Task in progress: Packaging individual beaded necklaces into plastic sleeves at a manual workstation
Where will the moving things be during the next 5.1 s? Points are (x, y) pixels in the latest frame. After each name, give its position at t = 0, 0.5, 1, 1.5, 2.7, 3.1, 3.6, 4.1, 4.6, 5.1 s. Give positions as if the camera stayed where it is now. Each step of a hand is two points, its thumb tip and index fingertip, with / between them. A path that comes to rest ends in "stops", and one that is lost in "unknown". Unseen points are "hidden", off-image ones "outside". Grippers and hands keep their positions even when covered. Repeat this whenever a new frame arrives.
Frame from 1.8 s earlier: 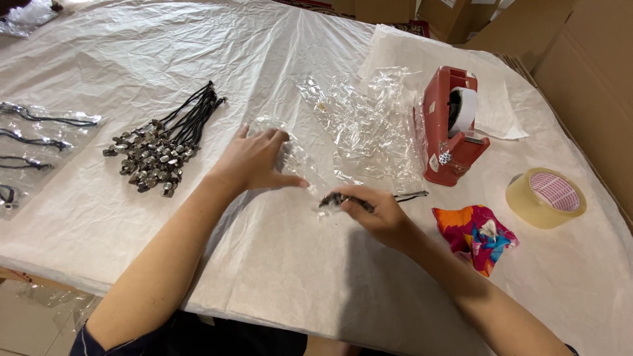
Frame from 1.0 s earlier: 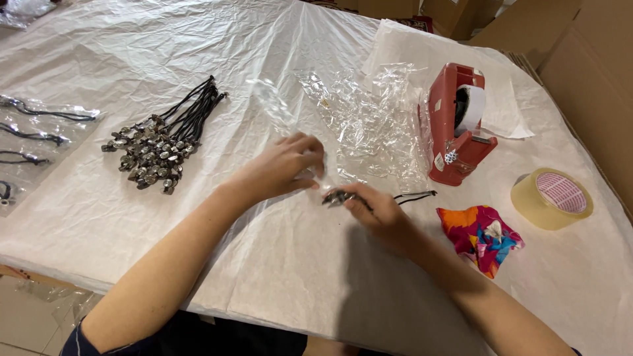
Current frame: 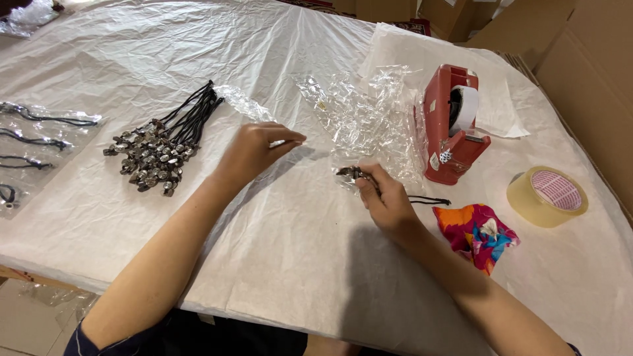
black cord necklace with metallic beads: (360, 174) (363, 179) (361, 179) (361, 186) (361, 189) (364, 196) (363, 186) (366, 196) (369, 184) (364, 191)
clear plastic sleeve: (265, 119) (265, 129) (264, 141) (265, 146) (269, 134) (268, 138) (259, 135) (258, 133) (277, 139) (267, 148)
left hand: (297, 144)/(303, 141) (317, 155)/(314, 153) (324, 164)/(321, 161) (335, 174)/(332, 168) (341, 187)/(344, 171) (345, 193)/(348, 180) (336, 178)/(334, 170) (342, 187)/(339, 178) (342, 191)/(357, 165) (335, 183)/(346, 149)
right hand: (362, 180)/(354, 174) (351, 186)/(348, 175) (350, 179)/(355, 167) (347, 188)/(349, 180) (351, 184)/(350, 182) (350, 187)/(349, 184) (348, 188)/(349, 173) (346, 186)/(345, 182) (358, 181)/(358, 176) (344, 187)/(346, 187)

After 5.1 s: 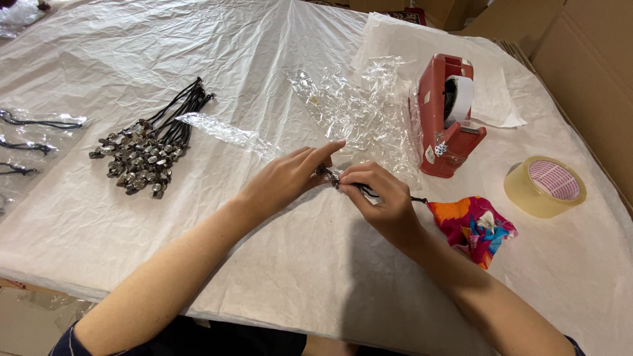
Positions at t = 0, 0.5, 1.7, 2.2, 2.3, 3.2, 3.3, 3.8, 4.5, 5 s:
black cord necklace with metallic beads: (358, 186) (362, 183) (350, 183) (340, 178) (337, 179) (349, 179) (347, 178) (345, 164) (345, 163) (338, 175)
clear plastic sleeve: (257, 144) (261, 147) (255, 156) (256, 156) (257, 157) (262, 158) (262, 157) (246, 154) (253, 155) (255, 159)
left hand: (329, 179)/(338, 143) (337, 187)/(350, 155) (333, 177)/(348, 148) (334, 180)/(349, 153) (339, 185)/(351, 154) (340, 189)/(347, 147) (346, 191)/(347, 143) (324, 164)/(326, 158) (325, 166)/(333, 153) (337, 180)/(340, 169)
right hand: (337, 182)/(339, 183) (345, 176)/(346, 176) (331, 188)/(338, 173) (346, 177)/(343, 174) (343, 180)/(341, 176) (334, 181)/(340, 162) (338, 177)/(344, 165) (359, 169)/(361, 165) (349, 171)/(354, 165) (347, 175)/(346, 175)

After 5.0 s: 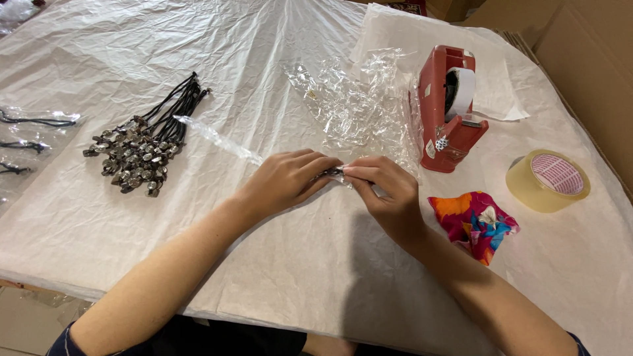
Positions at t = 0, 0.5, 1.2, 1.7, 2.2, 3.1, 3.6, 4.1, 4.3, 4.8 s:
black cord necklace with metallic beads: (336, 171) (337, 162) (339, 168) (337, 174) (326, 164) (317, 20) outside (258, 67) (263, 61) (294, 85)
clear plastic sleeve: (251, 156) (251, 148) (255, 149) (256, 152) (248, 151) (304, 101) (289, 75) (268, 178) (263, 174) (263, 188)
left hand: (335, 177)/(338, 165) (327, 163)/(331, 153) (331, 170)/(336, 158) (331, 178)/(337, 165) (323, 166)/(324, 137) (231, 130)/(264, 76) (288, 122)/(284, 130) (286, 115)/(292, 94) (278, 107)/(286, 97) (297, 126)/(295, 106)
right hand: (345, 171)/(345, 171) (346, 168)/(346, 164) (351, 166)/(349, 164) (344, 172)/(343, 170) (329, 166)/(321, 155) outside outside (246, 48)/(232, 36) (299, 79)/(276, 16) (326, 28)/(316, 21)

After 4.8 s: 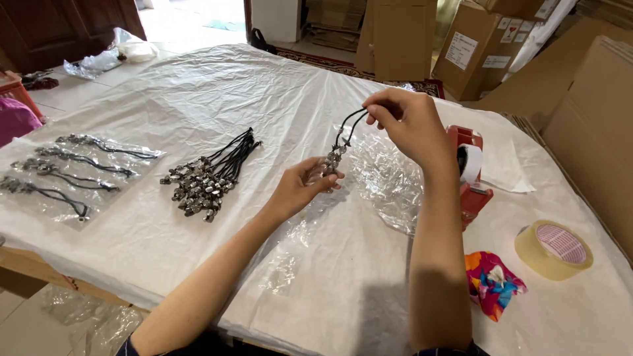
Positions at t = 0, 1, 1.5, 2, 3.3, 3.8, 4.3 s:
black cord necklace with metallic beads: (339, 146) (353, 171) (351, 184) (359, 72) (388, 143) (400, 144) (382, 84)
clear plastic sleeve: (302, 225) (312, 233) (309, 237) (340, 137) (343, 196) (352, 200) (357, 151)
left hand: (337, 177)/(336, 161) (355, 195)/(352, 177) (353, 178)/(356, 172) (362, 59)/(367, 55) (395, 151)/(392, 153) (398, 153)/(402, 149) (395, 64)/(394, 66)
right hand: (371, 110)/(364, 105) (385, 141)/(377, 144) (373, 150)/(367, 148) (421, 82)/(398, 81) (423, 77)/(420, 71) (442, 69)/(437, 68) (440, 72)/(442, 55)

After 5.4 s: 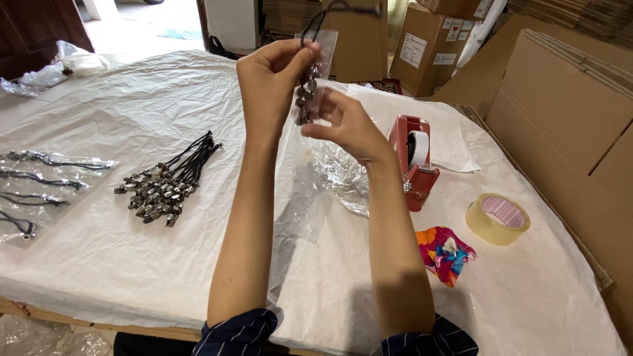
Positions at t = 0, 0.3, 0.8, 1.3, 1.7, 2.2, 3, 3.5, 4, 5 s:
black cord necklace with metallic beads: (309, 74) (309, 83) (320, 95) (342, 111) (345, 111) (348, 120) (354, 141) (354, 137) (353, 128) (362, 134)
clear plastic sleeve: (307, 143) (313, 146) (316, 154) (311, 173) (312, 175) (310, 182) (325, 197) (321, 192) (318, 182) (337, 193)
left hand: (317, 48)/(314, 44) (317, 59)/(314, 56) (330, 69)/(330, 68) (356, 107)/(353, 113) (359, 112)/(355, 115) (358, 125)/(357, 124) (362, 126)/(362, 118) (351, 133)/(352, 130) (355, 111)/(355, 109) (379, 124)/(377, 123)
right hand: (300, 130)/(301, 96) (304, 132)/(297, 118) (331, 98)/(327, 90) (395, 52)/(401, 41) (391, 61)/(403, 44) (392, 60)/(405, 40) (394, 58)/(396, 52) (398, 58)/(398, 51) (407, 52)/(407, 45) (410, 52)/(411, 47)

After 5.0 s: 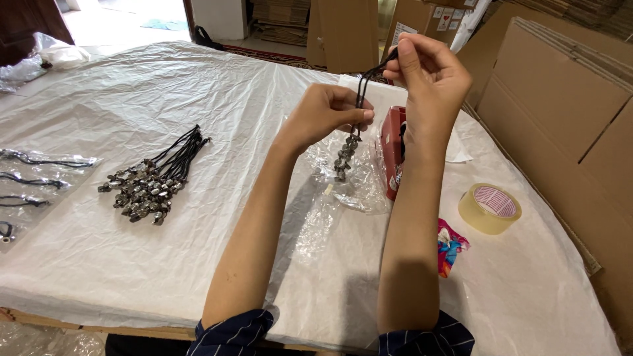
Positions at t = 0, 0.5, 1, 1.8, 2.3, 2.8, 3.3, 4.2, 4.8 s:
black cord necklace with metallic beads: (355, 127) (320, 94) (307, 86) (309, 94) (331, 116) (338, 132) (340, 137) (340, 132) (309, 99)
clear plastic sleeve: (331, 186) (327, 147) (312, 138) (312, 145) (313, 172) (313, 181) (314, 186) (323, 184) (321, 148)
left hand: (373, 115)/(371, 115) (326, 65)/(326, 62) (319, 60)/(318, 55) (324, 65)/(322, 60) (354, 102)/(353, 97) (366, 120)/(365, 114) (369, 126)/(349, 130) (367, 111)/(366, 104) (322, 56)/(318, 48)
right hand: (403, 41)/(404, 36) (324, 116)/(323, 96) (307, 142)/(305, 110) (302, 121)/(300, 106) (362, 52)/(370, 48) (374, 62)/(377, 66) (372, 66)/(376, 69) (363, 68)/(365, 51) (303, 138)/(308, 125)

